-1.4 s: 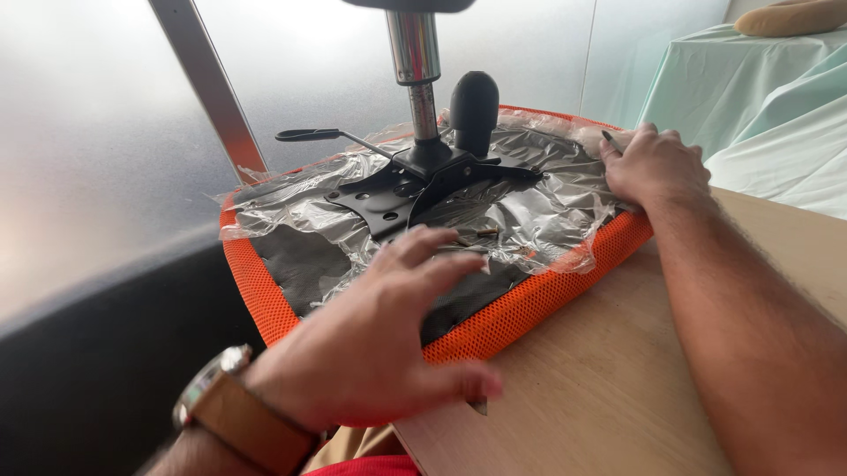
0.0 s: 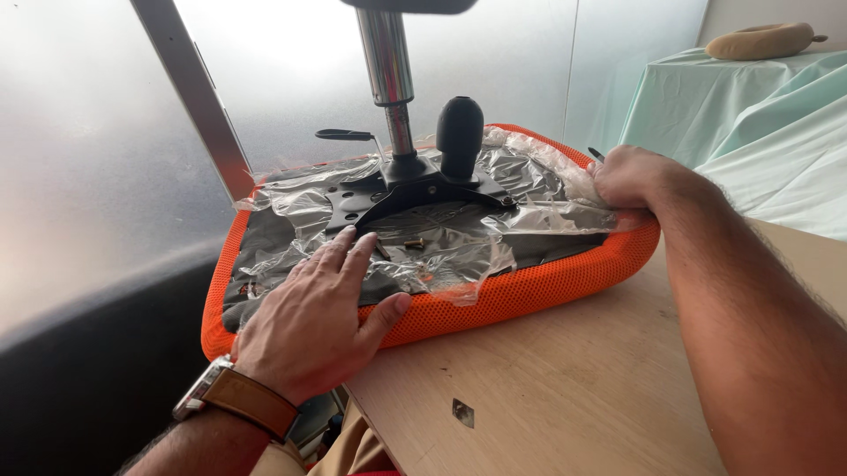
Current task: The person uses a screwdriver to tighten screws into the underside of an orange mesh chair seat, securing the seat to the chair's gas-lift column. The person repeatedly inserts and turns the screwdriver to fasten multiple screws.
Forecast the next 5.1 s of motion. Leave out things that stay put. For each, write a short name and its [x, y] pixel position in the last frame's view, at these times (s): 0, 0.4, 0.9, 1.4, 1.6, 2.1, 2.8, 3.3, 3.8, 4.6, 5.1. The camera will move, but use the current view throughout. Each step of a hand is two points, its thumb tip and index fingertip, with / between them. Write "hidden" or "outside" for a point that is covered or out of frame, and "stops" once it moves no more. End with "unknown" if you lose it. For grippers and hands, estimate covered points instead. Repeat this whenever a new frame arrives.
orange mesh chair seat with gas-lift column: [426, 231] [425, 237] [438, 247] stops
red and black screwdriver: [600, 157] [660, 220] [660, 158] [452, 163] [356, 162] [195, 230] [200, 249] [200, 244] [203, 134] [240, 125] [234, 127]
small dark metal screw: [381, 250] [381, 250] [381, 250] [381, 250] [381, 250] hidden hidden hidden hidden [316, 238] [317, 238]
left hand: [405, 301]/[364, 233] [373, 310]/[348, 237] [394, 261]/[362, 204] [393, 203]/[393, 173] [318, 171]/[327, 155] [148, 192]/[168, 196] [175, 229]/[183, 233] [171, 223]/[182, 227] [208, 116]/[203, 110] [247, 118]/[200, 56] [243, 133]/[138, 41]
right hand: [596, 175]/[610, 192] [609, 184]/[629, 210] [607, 67]/[630, 110] [531, 101]/[488, 105] [441, 117]/[417, 168] [358, 263]/[374, 245] [347, 253]/[343, 250] [324, 244]/[318, 232] [314, 250]/[311, 238] [307, 251]/[306, 237] [307, 247]/[309, 234]

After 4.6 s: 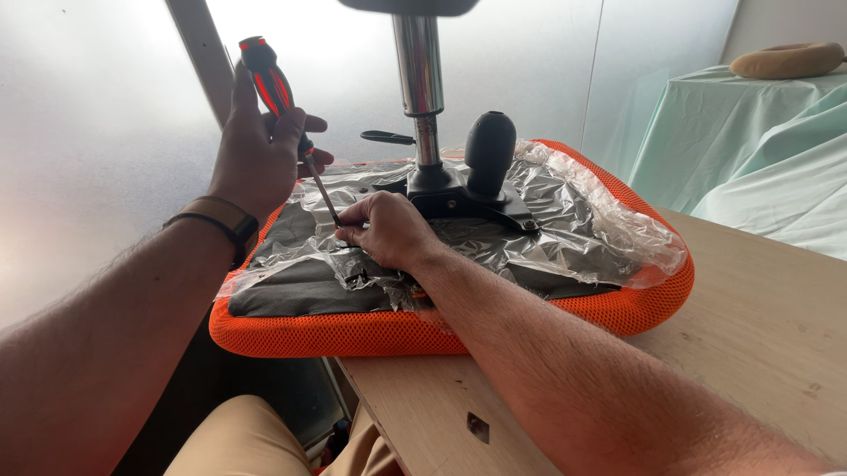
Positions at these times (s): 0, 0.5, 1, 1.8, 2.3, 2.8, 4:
red and black screwdriver: [288, 122] [284, 123] [303, 121] [283, 114] [305, 119] [313, 111] [294, 106]
left hand: [293, 115]/[262, 62] [292, 128]/[215, 49] [311, 127]/[243, 40] [294, 116]/[225, 45] [313, 124]/[259, 42] [321, 115]/[309, 76] [309, 74]/[267, 17]

